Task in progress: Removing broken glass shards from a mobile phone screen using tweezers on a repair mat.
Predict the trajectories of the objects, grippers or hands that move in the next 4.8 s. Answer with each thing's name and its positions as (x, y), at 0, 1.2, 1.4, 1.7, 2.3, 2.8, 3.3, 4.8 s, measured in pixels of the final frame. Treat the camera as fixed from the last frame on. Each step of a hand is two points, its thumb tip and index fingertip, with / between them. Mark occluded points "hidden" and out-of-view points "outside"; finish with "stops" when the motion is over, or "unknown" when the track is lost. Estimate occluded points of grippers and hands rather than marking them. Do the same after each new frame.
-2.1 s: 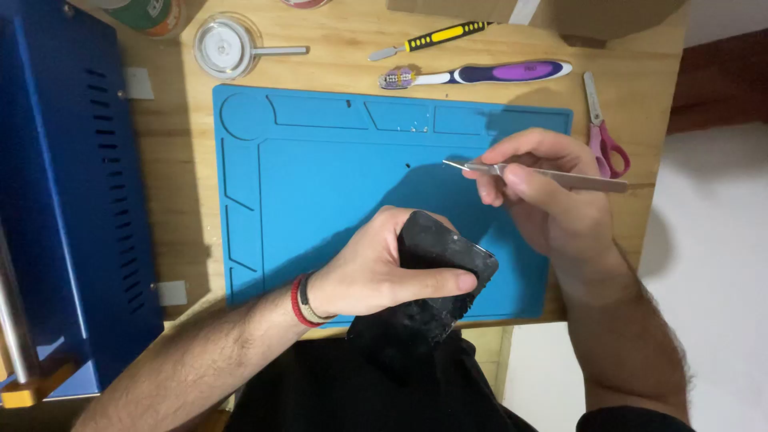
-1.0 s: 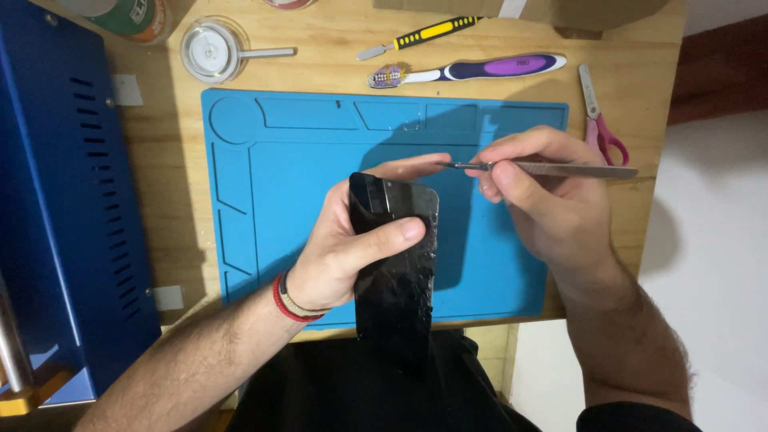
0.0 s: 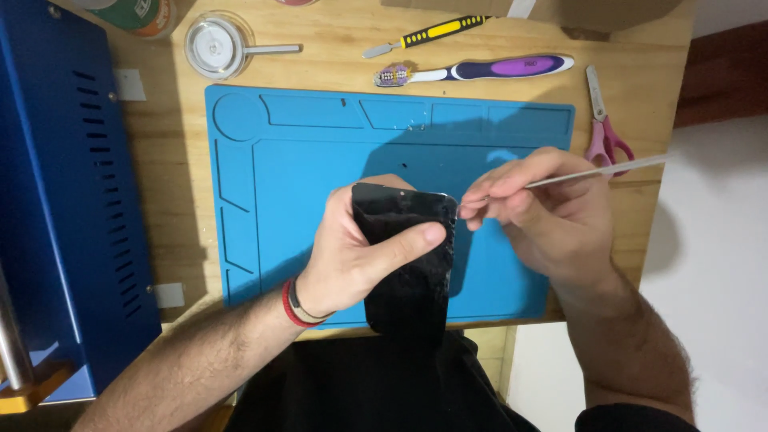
cracked black phone screen: (406, 264) (390, 241) (389, 238) (393, 237) (396, 242) (394, 240) (396, 239) (398, 256)
metal scalpel: (564, 179) (501, 214) (496, 222) (495, 223) (518, 191) (490, 217) (490, 219) (495, 195)
left hand: (440, 230)/(441, 217) (420, 205)/(403, 208) (421, 206)/(403, 209) (428, 204)/(411, 207) (420, 195)/(401, 203) (424, 198)/(407, 201) (430, 200)/(413, 203) (425, 206)/(422, 202)
right hand: (512, 201)/(495, 195) (448, 217)/(445, 202) (434, 219)/(445, 213) (437, 212)/(448, 215) (461, 190)/(476, 190) (431, 217)/(446, 213) (439, 210)/(451, 215) (447, 188)/(462, 200)

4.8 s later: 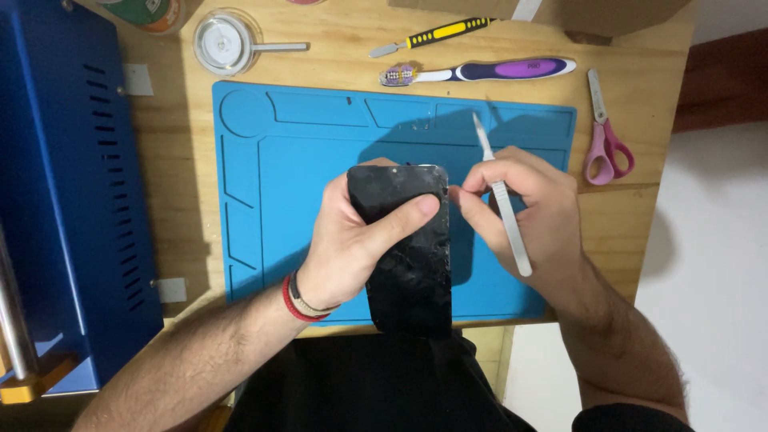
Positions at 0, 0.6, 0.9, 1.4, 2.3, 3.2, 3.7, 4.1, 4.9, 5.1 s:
cracked black phone screen: (406, 251) (404, 245) (403, 241) (400, 235) (402, 239) (402, 240) (402, 237) (400, 235) (400, 237) (392, 238)
metal scalpel: (500, 193) (553, 189) (543, 187) (548, 216) (560, 217) (545, 200) (548, 201) (548, 204) (539, 197) (526, 239)
left hand: (433, 202)/(429, 198) (435, 201)/(419, 210) (427, 194)/(410, 196) (423, 188)/(406, 192) (427, 192)/(406, 201) (425, 188)/(406, 190) (421, 189)/(410, 192) (422, 193)/(407, 196) (425, 181)/(408, 193) (423, 186)/(400, 202)
right hand: (453, 186)/(468, 198) (555, 159)/(483, 154) (594, 143)/(480, 156) (609, 184)/(494, 211) (655, 205)/(514, 208) (475, 208)/(481, 199) (469, 209)/(493, 205) (468, 211)/(493, 203) (466, 199)/(485, 197) (482, 228)/(479, 228)

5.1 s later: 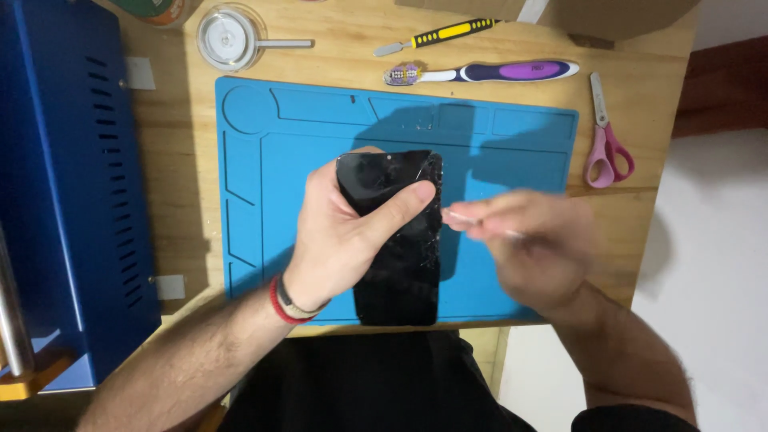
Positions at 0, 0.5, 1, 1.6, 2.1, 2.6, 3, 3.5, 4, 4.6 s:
cracked black phone screen: (394, 238) (377, 247) (377, 244) (383, 252) stops
metal scalpel: (528, 240) (497, 299) (490, 292) (469, 282) (467, 281) (506, 295) (492, 297) (485, 293) (476, 286) (535, 198)
left hand: (426, 186)/(402, 202) (419, 195)/(385, 213) (418, 193)/(385, 213) (407, 183)/(402, 182) (406, 183)/(402, 175) (420, 194)/(396, 209) (416, 192)/(398, 200) (415, 190)/(403, 193) (409, 182)/(412, 180) (417, 191)/(404, 196)
right hand: (484, 228)/(482, 229) (459, 267)/(458, 247) (445, 247)/(453, 248) (435, 223)/(440, 232) (439, 226)/(441, 232) (460, 251)/(467, 242) (440, 246)/(453, 244) (439, 237)/(449, 238) (441, 227)/(445, 231) (469, 171)/(482, 177)

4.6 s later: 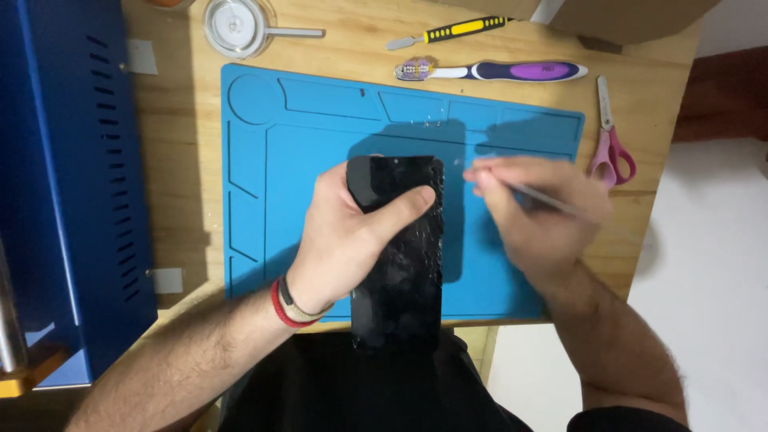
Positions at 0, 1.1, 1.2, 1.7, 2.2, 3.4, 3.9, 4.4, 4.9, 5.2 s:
cracked black phone screen: (396, 252) (414, 276) (409, 264) (401, 255) (399, 251) (394, 247) (394, 247) (392, 245) (394, 243) (398, 248)
metal scalpel: (546, 202) (526, 210) (589, 226) (558, 293) (504, 291) (480, 276) (511, 282) (487, 278) (476, 272) (487, 259)
left hand: (429, 191)/(415, 195) (467, 247)/(431, 252) (453, 218)/(410, 232) (437, 198)/(401, 223) (433, 196)/(389, 220) (417, 179)/(408, 187) (419, 181)/(395, 200) (419, 182)/(410, 185) (415, 179)/(404, 189) (425, 186)/(409, 192)
right hand: (480, 172)/(493, 178) (472, 160)/(469, 169) (524, 182)/(526, 182) (492, 250)/(498, 246) (456, 237)/(471, 251) (443, 216)/(454, 235) (466, 235)/(476, 230) (443, 223)/(454, 234) (442, 216)/(451, 231) (454, 205)/(463, 208)

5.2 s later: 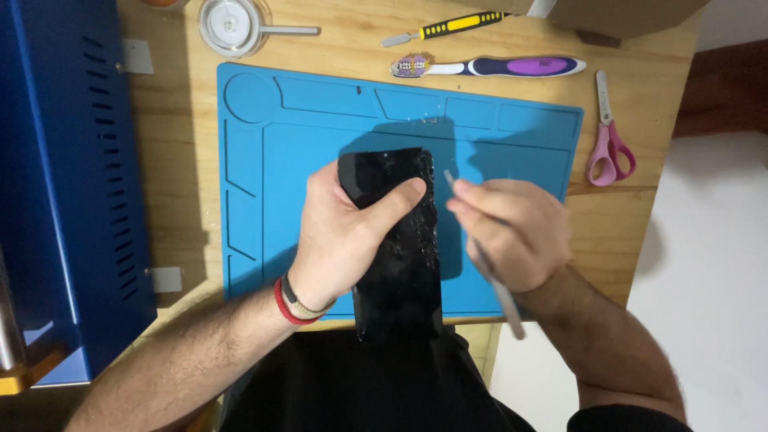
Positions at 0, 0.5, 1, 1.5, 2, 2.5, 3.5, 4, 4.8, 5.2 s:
cracked black phone screen: (394, 245) (438, 275) (426, 282) (416, 280) (411, 273) (406, 247) stops
metal scalpel: (484, 254) (541, 158) (499, 167) (478, 191) (533, 184) (561, 173) (565, 205) stops
left hand: (420, 182)/(404, 189) (465, 279)/(427, 278) (459, 266)/(426, 271) (464, 255)/(433, 259) (459, 237)/(421, 247) (433, 197)/(411, 207) (434, 201)/(413, 208) (435, 200)/(412, 214) (437, 204)/(408, 218) (438, 205)/(405, 220)
right hand: (450, 200)/(459, 204) (475, 127)/(476, 126) (448, 139)/(451, 128) (453, 157)/(445, 152) (479, 150)/(476, 156) (509, 178)/(505, 173) (469, 218)/(492, 211) stops

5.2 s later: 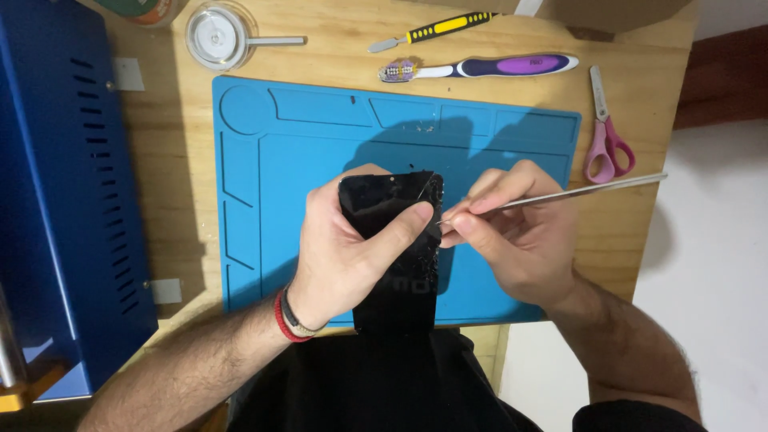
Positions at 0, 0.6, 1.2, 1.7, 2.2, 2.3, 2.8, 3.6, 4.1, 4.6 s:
metal scalpel: (551, 198) (550, 198) (553, 198) (556, 197) (554, 195) (553, 194) (536, 183) (545, 186) stops
left hand: (425, 206)/(392, 223) (424, 206)/(389, 226) (424, 207)/(389, 227) (425, 206)/(393, 225) (426, 207)/(393, 228) (424, 206)/(394, 226) (422, 202)/(401, 209) (423, 202)/(391, 217) (419, 200)/(400, 210) (420, 202)/(397, 213)

